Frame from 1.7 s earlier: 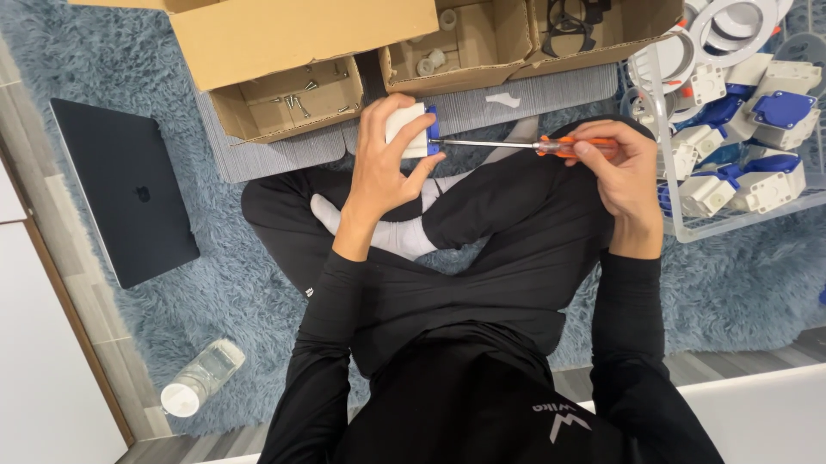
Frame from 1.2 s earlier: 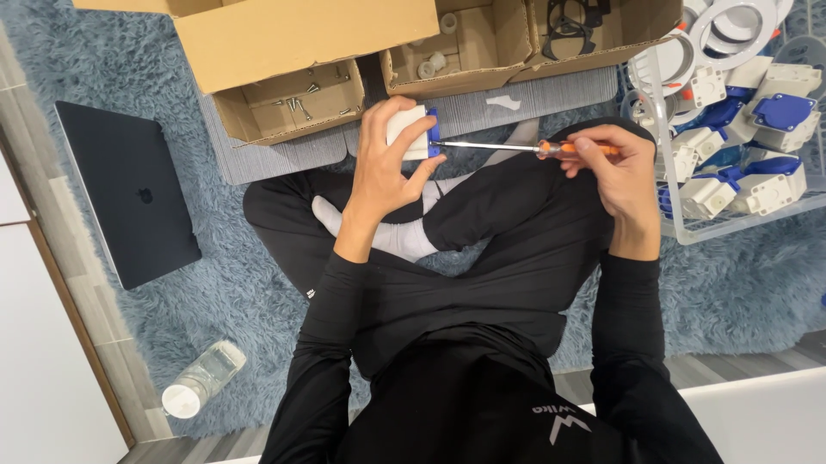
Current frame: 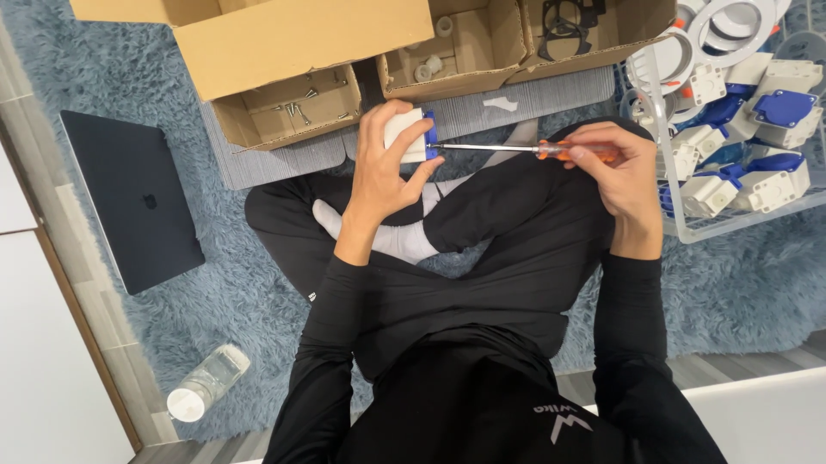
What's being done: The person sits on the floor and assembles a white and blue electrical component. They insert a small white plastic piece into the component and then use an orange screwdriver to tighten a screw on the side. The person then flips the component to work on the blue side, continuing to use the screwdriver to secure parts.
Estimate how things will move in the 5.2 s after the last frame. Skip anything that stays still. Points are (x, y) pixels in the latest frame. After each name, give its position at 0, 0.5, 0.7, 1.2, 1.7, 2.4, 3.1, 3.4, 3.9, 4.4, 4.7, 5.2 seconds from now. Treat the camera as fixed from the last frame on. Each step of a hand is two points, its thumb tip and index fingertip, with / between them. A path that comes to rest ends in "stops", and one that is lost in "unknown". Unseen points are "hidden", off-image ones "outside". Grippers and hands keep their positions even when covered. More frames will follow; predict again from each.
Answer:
orange-handled screwdriver: (533, 150) (532, 151) (534, 148) (534, 147) (534, 149) (538, 147) (551, 151) (546, 146) (543, 148) (543, 147) (537, 147) (532, 148)
white plastic socket housing: (405, 135) (405, 137) (405, 136) (404, 136) (405, 135) (403, 137) (394, 148) (394, 148) (401, 140) (396, 131) stops
small metal screw: (434, 146) (432, 147) (433, 146) (432, 146) (432, 144) (432, 142) (342, 128) hidden hidden hidden hidden hidden
left hand: (442, 156)/(433, 122) (442, 156)/(432, 122) (443, 156)/(432, 122) (432, 149)/(431, 121) (428, 149)/(430, 121) (431, 145)/(430, 122) (339, 122)/(334, 125) (350, 138)/(337, 141) (433, 155)/(399, 115) (420, 149)/(400, 124) (420, 151)/(404, 139) (419, 153)/(411, 135)
right hand: (570, 148)/(574, 136) (576, 142)/(574, 137) (569, 153)/(582, 129) (567, 154)/(581, 133) (572, 150)/(578, 135) (577, 157)/(585, 141) (591, 170)/(599, 156) (598, 163)/(599, 147) (615, 155)/(610, 141) (614, 151)/(609, 138) (605, 150)/(601, 137) (599, 148)/(594, 136)

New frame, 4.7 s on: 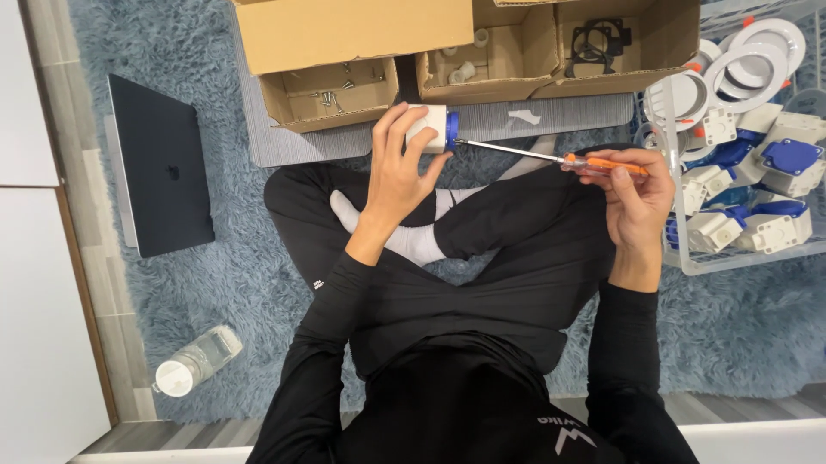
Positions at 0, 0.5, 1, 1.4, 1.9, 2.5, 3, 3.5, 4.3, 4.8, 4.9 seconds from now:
left hand: (447, 149)/(435, 133) (447, 149)/(443, 129) (450, 150)/(455, 127) stops
right hand: (623, 167)/(620, 155) (617, 164)/(613, 153) (596, 166)/(594, 151) (583, 175)/(594, 158) (592, 161)/(588, 151) (594, 158)/(588, 151) (602, 157)/(582, 155) (580, 177)/(593, 152) (603, 152)/(583, 149) (586, 169)/(592, 149) (603, 155)/(583, 154)

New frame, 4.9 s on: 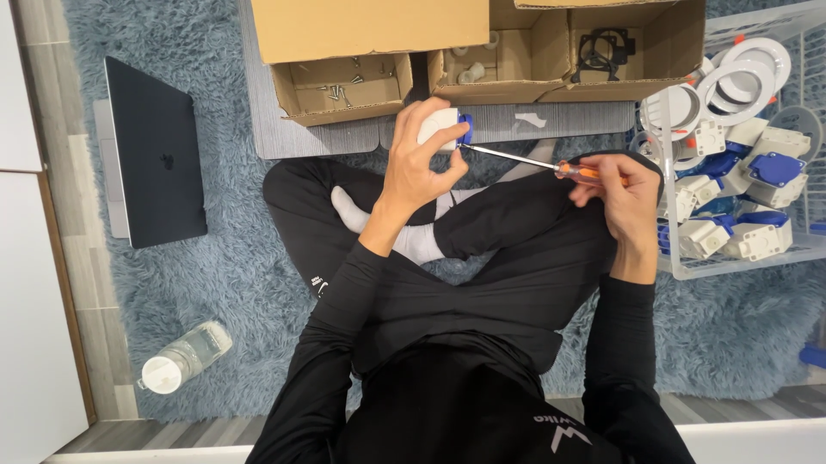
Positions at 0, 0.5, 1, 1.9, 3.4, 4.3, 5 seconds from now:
orange-handled screwdriver: (551, 166) (551, 164) (556, 168) (563, 161) (560, 161) (568, 164) (572, 174)
small metal screw: (461, 146) (461, 145) (460, 146) (461, 144) (461, 145) (467, 142) (364, 93)
left hand: (455, 149)/(467, 127) (457, 147)/(468, 126) (456, 147)/(468, 127) (454, 146)/(467, 131) (454, 146)/(468, 130) (466, 139)/(470, 127) (360, 92)/(350, 99)
right hand: (607, 160)/(586, 159) (589, 174)/(597, 156) (610, 161)/(602, 157) (621, 168)/(619, 160) (595, 170)/(605, 161) (613, 175)/(616, 169) (624, 189)/(624, 180)

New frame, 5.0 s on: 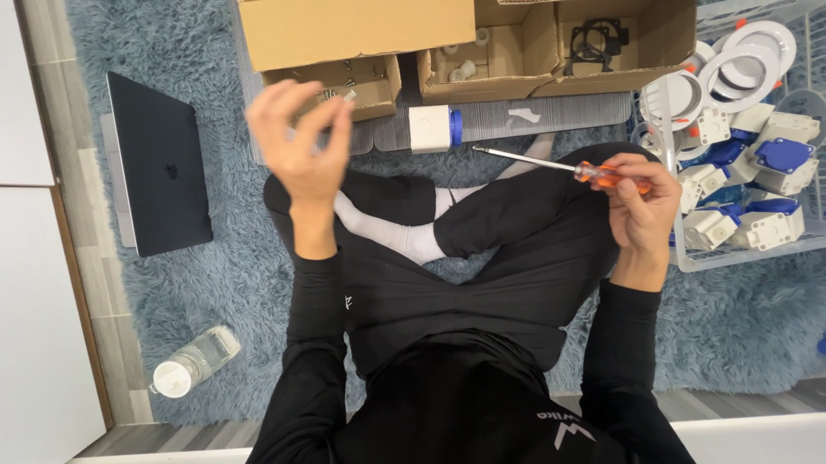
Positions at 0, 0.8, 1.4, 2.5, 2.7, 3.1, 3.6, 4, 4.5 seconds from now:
orange-handled screwdriver: (568, 169) (573, 143) (570, 151) (558, 147) (556, 152) (554, 151) (554, 159) (555, 160) (551, 147)
small metal screw: hidden hidden hidden (459, 149) (463, 152) (463, 156) (466, 166) (466, 164) (459, 151)
left hand: (346, 95)/(336, 103) (454, 141)/(427, 106) (446, 142)/(431, 131) (452, 143)/(453, 133) (451, 141)/(456, 132) (447, 137)/(457, 129) (445, 134)/(456, 129) (449, 139)/(459, 131) (451, 137)/(459, 129)
right hand: (620, 182)/(620, 172) (635, 169)/(633, 159) (646, 150)/(643, 144) (626, 133)/(620, 135) (608, 140)/(606, 145) (593, 160)/(603, 149) (595, 147)/(595, 144) (602, 130)/(583, 146) (593, 147)/(594, 136)

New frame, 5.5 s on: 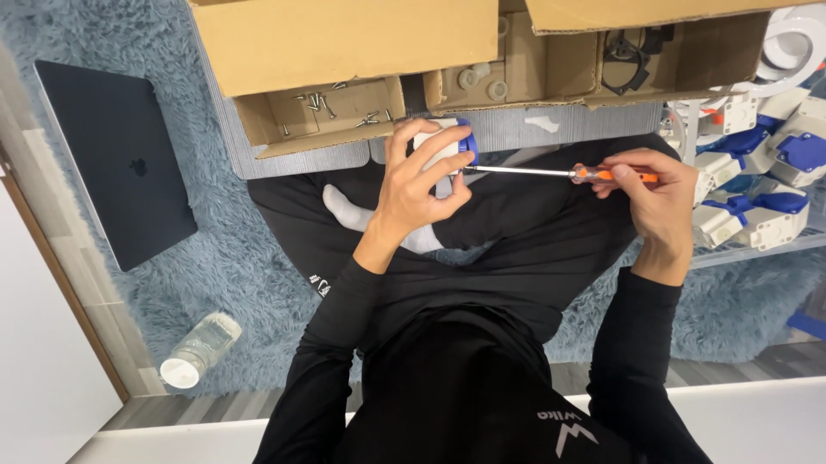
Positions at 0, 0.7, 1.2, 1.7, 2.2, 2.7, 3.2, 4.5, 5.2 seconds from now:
orange-handled screwdriver: (567, 173) (567, 174) (569, 175) (577, 174) (590, 177) (530, 207) (479, 214) (497, 221) (497, 221)
white plastic socket housing: (438, 146) (437, 146) (438, 147) (438, 148) (437, 147) (433, 167) (439, 143) (458, 168) (459, 154)
blue socket cover with black core: (467, 143) (468, 144) (468, 145) (469, 146) (466, 147) (465, 166) (467, 145) (460, 169) (457, 161)
small metal screw: (463, 169) (463, 167) (462, 165) (467, 165) (479, 174) (361, 142) hidden hidden hidden
left hand: (456, 168)/(468, 161) (455, 167)/(467, 159) (459, 166)/(469, 159) (466, 162)/(469, 161) (470, 169)/(476, 170) (367, 141)/(344, 153) (471, 186)/(480, 159) (479, 186)/(468, 140) (484, 184)/(478, 146)
right hand: (612, 164)/(608, 162) (612, 173)/(612, 163) (620, 156)/(603, 164) (625, 179)/(627, 167) (638, 181)/(642, 172) (559, 206)/(562, 195) (496, 213)/(495, 200) (470, 208)/(475, 181) (467, 174)/(477, 146)

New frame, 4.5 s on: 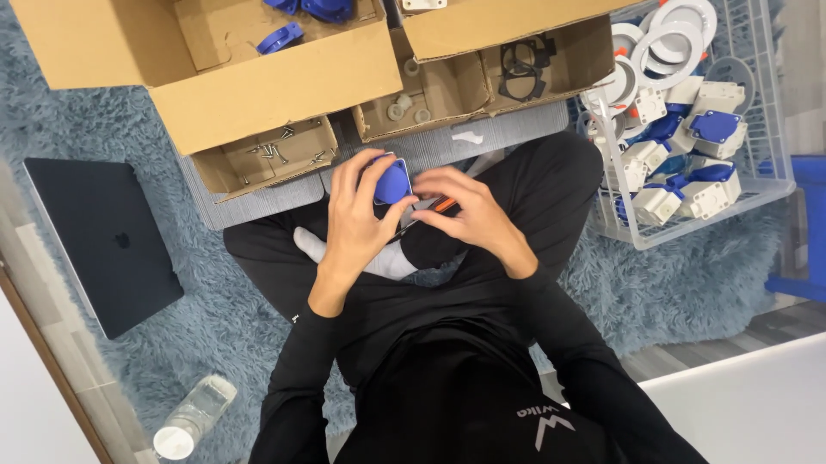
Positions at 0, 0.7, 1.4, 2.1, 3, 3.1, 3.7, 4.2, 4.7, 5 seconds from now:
orange-handled screwdriver: (426, 215) (426, 215) (426, 215) (426, 215) (426, 215) (426, 215) (430, 213) (437, 229) (455, 222) (444, 228)
blue socket cover with black core: (391, 182) (391, 178) (396, 212) (406, 241) (342, 239) (337, 238) (331, 234) (317, 234) (327, 231) (332, 238)
black rubber gasket: hidden hidden (403, 210) (419, 231) (565, 74) (538, 66) stops
left hand: (416, 196)/(393, 157) (417, 193)/(403, 160) (418, 239)/(391, 209) (424, 265)/(408, 213) (350, 262)/(337, 211) (337, 260)/(335, 209) (293, 243)/(329, 207) (275, 234)/(313, 204) (289, 232)/(329, 194) (307, 237)/(338, 195)
right hand: (412, 217)/(410, 192) (408, 190)/(410, 164) (415, 214)/(411, 182) (421, 215)/(410, 210) (597, 90)/(612, 62) (591, 101)/(598, 79) (403, 237)/(401, 223) (417, 240)/(423, 242) (447, 223)/(434, 213) (429, 227)/(419, 217)

